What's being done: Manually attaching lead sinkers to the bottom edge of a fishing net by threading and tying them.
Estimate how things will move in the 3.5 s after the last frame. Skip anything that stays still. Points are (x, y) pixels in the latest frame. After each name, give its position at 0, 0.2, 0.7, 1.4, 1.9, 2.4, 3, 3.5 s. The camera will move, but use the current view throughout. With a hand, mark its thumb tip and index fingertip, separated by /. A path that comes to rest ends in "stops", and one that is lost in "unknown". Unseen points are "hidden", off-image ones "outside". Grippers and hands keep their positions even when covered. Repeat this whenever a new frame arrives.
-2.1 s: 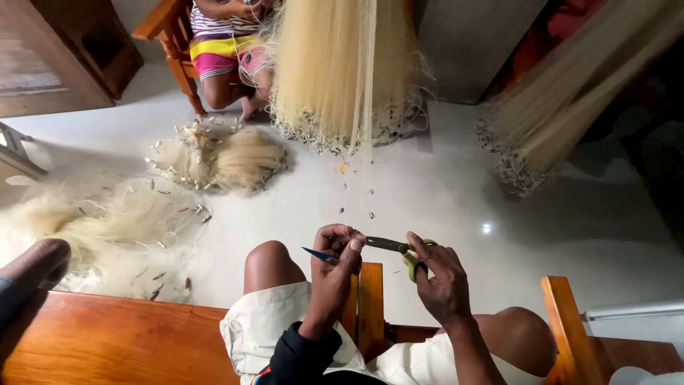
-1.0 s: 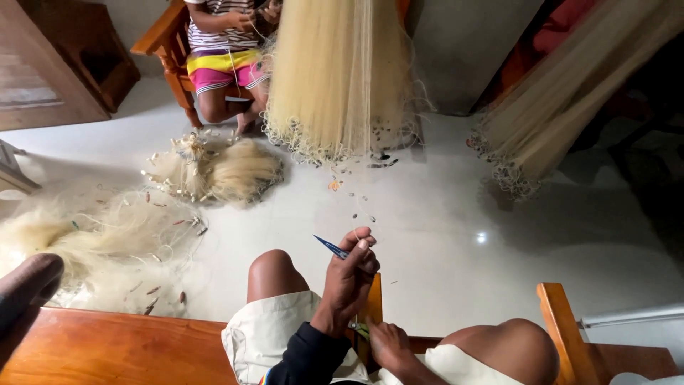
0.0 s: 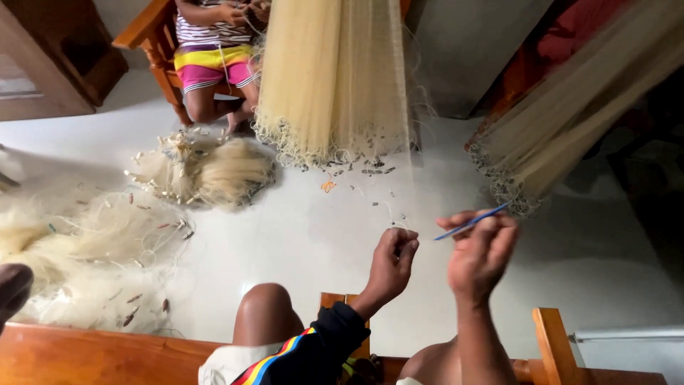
blue netting needle: (470, 222) (480, 204) (478, 228) (533, 257) (537, 255) (550, 256) (497, 228) (508, 245)
cream fishing net with lead sinkers: (333, 88) (334, 75) (330, 58) (336, 74) (333, 91) (335, 95) (344, 80) (346, 67)
left hand: (413, 242)/(415, 237) (407, 224)/(408, 220) (445, 229)/(446, 225) (363, 197)/(363, 196) (367, 220)/(379, 220) (350, 221)/(352, 222) (375, 224)/(375, 225) (459, 239)/(467, 235)
right hand: (492, 219)/(487, 216) (498, 191)/(474, 197) (474, 213)/(459, 200) (546, 229)/(536, 220) (552, 228)/(540, 221) (555, 228)/(544, 222) (490, 218)/(482, 226) (489, 228)/(470, 218)

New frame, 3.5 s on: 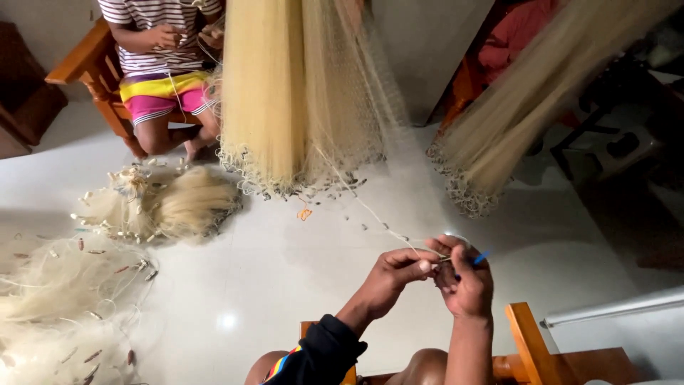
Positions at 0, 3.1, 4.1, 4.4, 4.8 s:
cream fishing net with lead sinkers: (297, 102) (243, 117) (310, 90) (316, 86) (309, 87)
left hand: (428, 263)/(435, 257) (185, 163)/(191, 155) (376, 121)/(380, 126) (366, 127)/(370, 126) (378, 139)/(391, 146)

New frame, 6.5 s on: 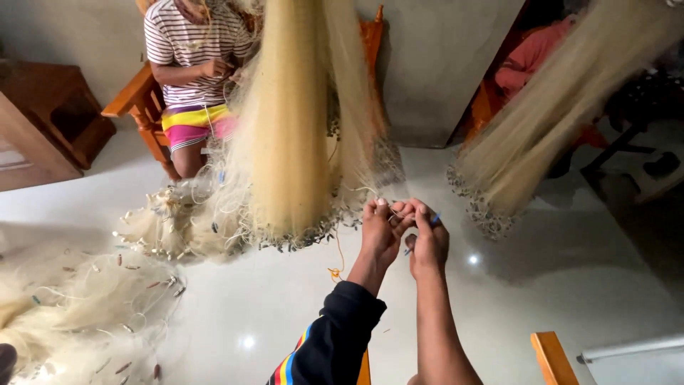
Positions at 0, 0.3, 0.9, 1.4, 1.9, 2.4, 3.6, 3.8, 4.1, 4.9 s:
blue netting needle: (430, 225) (425, 221) (423, 212) (398, 213) (433, 248) (453, 258) (501, 246) (503, 246) (502, 249) (499, 255)
cream fishing net with lead sinkers: (299, 130) (318, 118) (328, 105) (304, 112) (271, 137) (266, 120) (320, 100) (311, 107) (300, 115) (279, 155)
left hand: (381, 197)/(383, 200) (373, 181)/(380, 193) (360, 161)/(357, 161) (310, 189)/(313, 191) (319, 228)/(324, 226) (286, 139)/(203, 133) (330, 127)/(287, 117) (311, 141)/(290, 133) (295, 156)/(278, 152) (284, 196)/(277, 190)
right hand: (418, 204)/(408, 205) (414, 205)/(409, 201) (411, 197)/(406, 193) (388, 198)/(379, 197) (448, 216)/(435, 217) (462, 226)/(448, 229) (520, 222)/(504, 221) (521, 224)/(506, 222) (520, 229)/(507, 225) (525, 236)/(512, 231)

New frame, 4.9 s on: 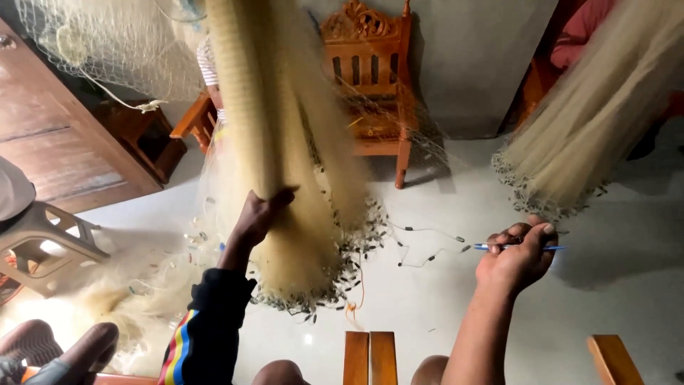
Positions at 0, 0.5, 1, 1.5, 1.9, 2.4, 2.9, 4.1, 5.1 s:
blue netting needle: (518, 247) (506, 242) (494, 239) (571, 263) (566, 263) (565, 265) (523, 252) (502, 252) (333, 279)
cream fishing net with lead sinkers: (286, 158) (285, 172) (282, 176) (265, 192) (262, 192) (291, 174) (278, 187) (259, 199) (263, 216)
left hand: (296, 195)/(291, 191) (289, 214)/(286, 209) (280, 224)/(280, 207) (266, 232)/(273, 205) (262, 238)/(259, 232) (295, 218)/(292, 219) (286, 229)/(276, 209) (260, 278)/(271, 259) (284, 294)/(289, 272)
right hand: (547, 225)/(532, 221) (527, 220)/(514, 216) (516, 217)/(502, 212) (609, 248)/(592, 245) (609, 256)/(596, 244) (605, 255)/(589, 242) (542, 234)/(531, 230) (518, 226)/(503, 223) (320, 267)/(316, 250)

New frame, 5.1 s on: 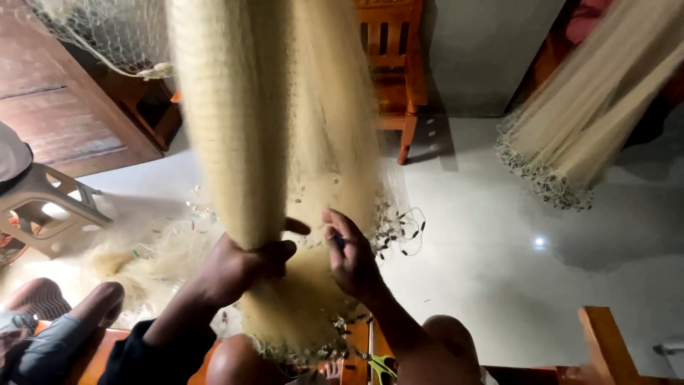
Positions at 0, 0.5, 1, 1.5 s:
blue netting needle: (340, 242) (347, 232) (653, 287) outside
cream fishing net with lead sinkers: (273, 176) (262, 202) (249, 217) (253, 228)
left hand: (294, 251)/(299, 231) (280, 273)/(273, 278) (274, 272)/(266, 277) (271, 301)/(308, 240)
right hand: (327, 230)/(323, 213) (321, 234)/(327, 231) (594, 239)/(610, 245) (660, 287)/(652, 303)

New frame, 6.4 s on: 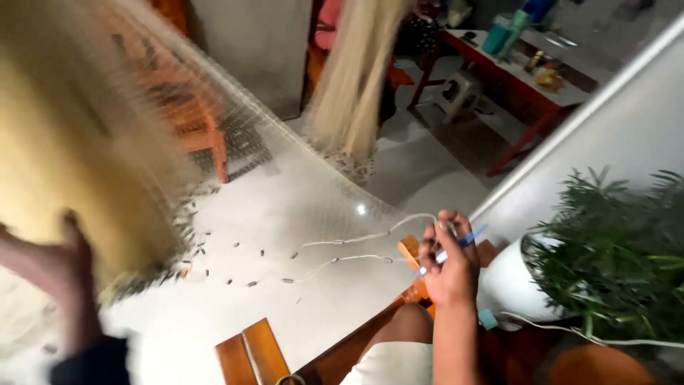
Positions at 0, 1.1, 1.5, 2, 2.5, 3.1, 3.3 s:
blue netting needle: (449, 251) (359, 246) (350, 261) (360, 282) (372, 307) (371, 288) (380, 267)
cream fishing net with lead sinkers: (102, 160) (96, 145) (80, 173) (26, 214) (8, 231) (52, 197) (57, 171)
left hand: (73, 215)/outside (238, 280)/(240, 271) (243, 312)/(241, 302) (319, 336)/(319, 325) (237, 349)/(232, 337) (247, 376)/(244, 363) (289, 336)/(289, 320)
right hand: (440, 223)/(446, 215) (350, 220)/(357, 217) (341, 236)/(347, 234) (318, 302)/(296, 301) (370, 276)/(358, 275) (369, 256)/(354, 256) (380, 234)/(367, 236)

